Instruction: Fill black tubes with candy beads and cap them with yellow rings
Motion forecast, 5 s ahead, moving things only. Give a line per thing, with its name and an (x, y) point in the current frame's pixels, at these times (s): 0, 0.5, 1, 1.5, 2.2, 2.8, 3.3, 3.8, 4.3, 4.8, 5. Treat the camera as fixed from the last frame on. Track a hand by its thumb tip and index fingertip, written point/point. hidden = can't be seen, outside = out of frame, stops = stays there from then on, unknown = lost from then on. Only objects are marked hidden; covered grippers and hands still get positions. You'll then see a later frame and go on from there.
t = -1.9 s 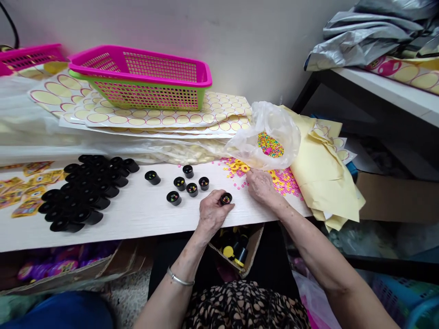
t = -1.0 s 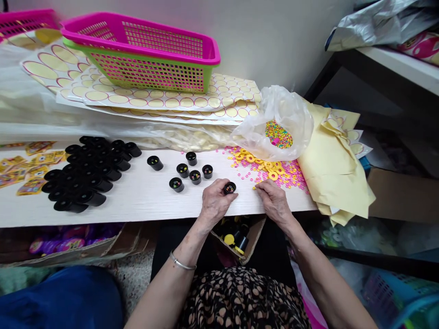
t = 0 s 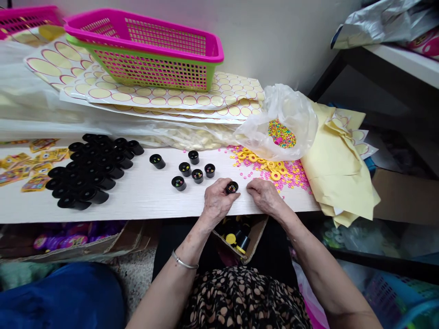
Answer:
black plastic tube: (232, 187) (232, 188) (230, 189) (230, 190) (231, 188) (230, 193) (232, 194) (232, 193) (234, 224) (254, 256) (250, 274)
yellow ring cap with tab: hidden hidden hidden hidden (278, 175) (231, 186) (233, 190) (233, 188) (241, 216) (260, 261) (258, 272)
left hand: (238, 194)/(235, 185) (238, 194)/(236, 185) (235, 194)/(237, 189) (234, 193)/(237, 191) (239, 196)/(236, 184) (226, 185)/(224, 184) (235, 180)/(233, 185) (232, 179)/(226, 178) (254, 227)/(250, 209) (268, 275)/(271, 247) (268, 293)/(267, 260)
right hand: (250, 189)/(246, 193) (252, 185)/(250, 188) (235, 186)/(232, 192) (236, 188)/(230, 194) (273, 174)/(277, 171) (232, 191)/(231, 189) (235, 180)/(230, 184) (236, 179)/(235, 187) (261, 199)/(249, 209) (265, 238)/(246, 245) (271, 237)/(246, 256)

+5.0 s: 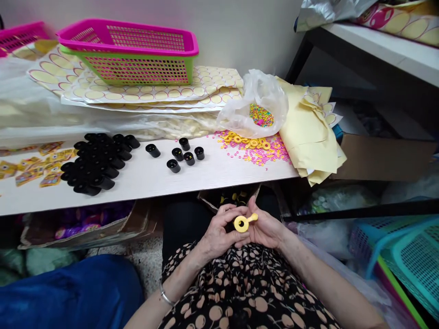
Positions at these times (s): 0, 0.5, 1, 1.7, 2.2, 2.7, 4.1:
black plastic tube: (235, 224) (232, 182) (221, 169) (220, 170) (218, 172) (222, 173) hidden
yellow ring cap with tab: (241, 224) (241, 184) (228, 166) (226, 160) (218, 169) (223, 168) hidden
left hand: (249, 234)/(248, 213) (243, 188)/(240, 178) (232, 177)/(226, 165) (228, 174)/(223, 172) (218, 166)/(222, 165) (220, 163)/(225, 168) unknown
right hand: (250, 195)/(231, 212) (239, 171)/(239, 179) (239, 156)/(238, 161) (226, 165)/(223, 161) (220, 172)/(222, 173) (221, 172)/(225, 164) (232, 85)/(231, 74)

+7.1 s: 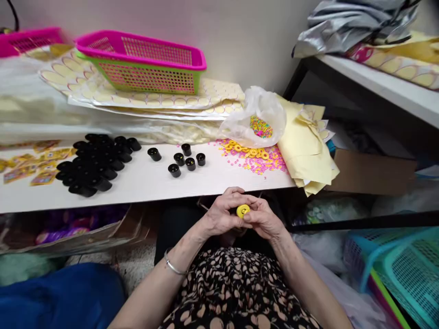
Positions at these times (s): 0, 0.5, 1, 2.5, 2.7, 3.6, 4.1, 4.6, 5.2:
black plastic tube: (237, 212) (235, 209) hidden (232, 205) (231, 203) (227, 202) (225, 207) hidden hidden
yellow ring cap with tab: (243, 211) (240, 207) (230, 211) (234, 212) (233, 211) (229, 208) (229, 208) (225, 209) hidden
left hand: (254, 228)/(256, 204) (251, 224)/(251, 208) (245, 228)/(239, 217) (239, 214)/(236, 206) (237, 211)/(235, 197) (236, 213)/(231, 203) (237, 218)/(238, 201) (232, 214)/(238, 202) (193, 184)/(185, 175)
right hand: (244, 218)/(237, 200) (235, 210)/(231, 200) (227, 209)/(222, 204) (233, 215)/(231, 201) (235, 210)/(233, 193) (232, 204)/(228, 198) (232, 197)/(227, 202) (225, 202)/(221, 200) (230, 213)/(229, 205)

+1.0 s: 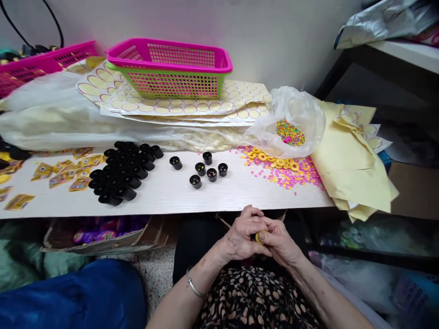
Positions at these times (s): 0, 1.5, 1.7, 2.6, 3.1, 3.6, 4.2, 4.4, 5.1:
black plastic tube: hidden (261, 231) (260, 228) (254, 224) (253, 232) hidden hidden hidden hidden
black plastic tube: (195, 181) (195, 181) (195, 181) (195, 181) (195, 181) (195, 181) (195, 181) (193, 175) (225, 191)
left hand: (278, 262)/(269, 244) (270, 242)/(266, 231) (268, 239)/(264, 221) (264, 239)/(258, 225) (267, 247)/(268, 225) (261, 241)/(267, 226) (216, 200)/(207, 189) (207, 183)/(188, 172) (233, 193)/(225, 184)
right hand: (256, 237)/(249, 227) (264, 245)/(260, 225) (267, 239)/(262, 215) (261, 228)/(254, 218) (262, 222)/(254, 225) (254, 228)/(248, 222) (254, 231)/(252, 220) (251, 232)/(249, 223) (294, 171)/(293, 166)

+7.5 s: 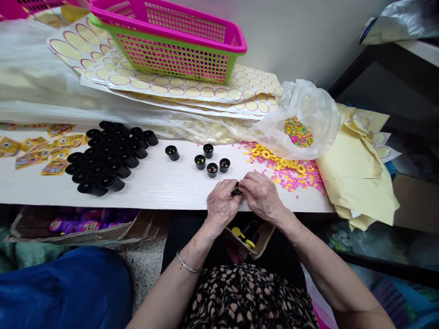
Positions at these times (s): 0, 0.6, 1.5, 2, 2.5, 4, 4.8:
black plastic tube: (236, 188) (237, 187) (240, 190) (238, 196) (240, 197) (250, 200) (249, 198)
yellow ring cap with tab: hidden hidden (252, 184) (236, 189) (240, 188) (248, 192) (247, 192)
left hand: (239, 195)/(241, 186) (238, 192)/(240, 183) (243, 196)/(242, 190) (231, 188)/(231, 180) (240, 182)/(241, 187) (254, 186)/(249, 189) (248, 182)/(237, 180)
right hand: (243, 187)/(239, 192) (244, 186)/(239, 188) (257, 188)/(255, 179) (239, 193)/(237, 192) (240, 189)/(236, 184) (245, 196)/(240, 192) (250, 182)/(248, 191)

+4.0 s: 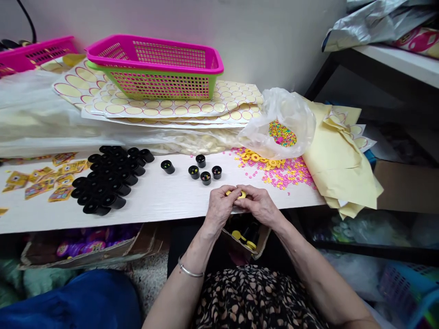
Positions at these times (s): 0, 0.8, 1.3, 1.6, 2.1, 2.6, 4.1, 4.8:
black plastic tube: (239, 201) (238, 201) (239, 210) (244, 223) hidden hidden hidden hidden
yellow ring cap with tab: (240, 195) (239, 194) (245, 205) (249, 219) (259, 245) (259, 247) hidden hidden
black plastic tube: (206, 178) (206, 178) (206, 178) (206, 178) (206, 178) (206, 178) (208, 179) (227, 190)
left hand: (244, 188)/(241, 191) (238, 185)/(230, 184) (251, 212)/(246, 198) (250, 228)/(254, 211) (263, 258)/(270, 244) (264, 264)/(267, 245) (214, 182)/(208, 179) (233, 195)/(232, 191)
right hand: (237, 198)/(233, 195) (240, 184)/(241, 193) (253, 201)/(252, 196) (258, 197)/(244, 214) (265, 252)/(242, 236) (263, 266)/(243, 239) (262, 192)/(259, 197) (234, 186)/(232, 190)

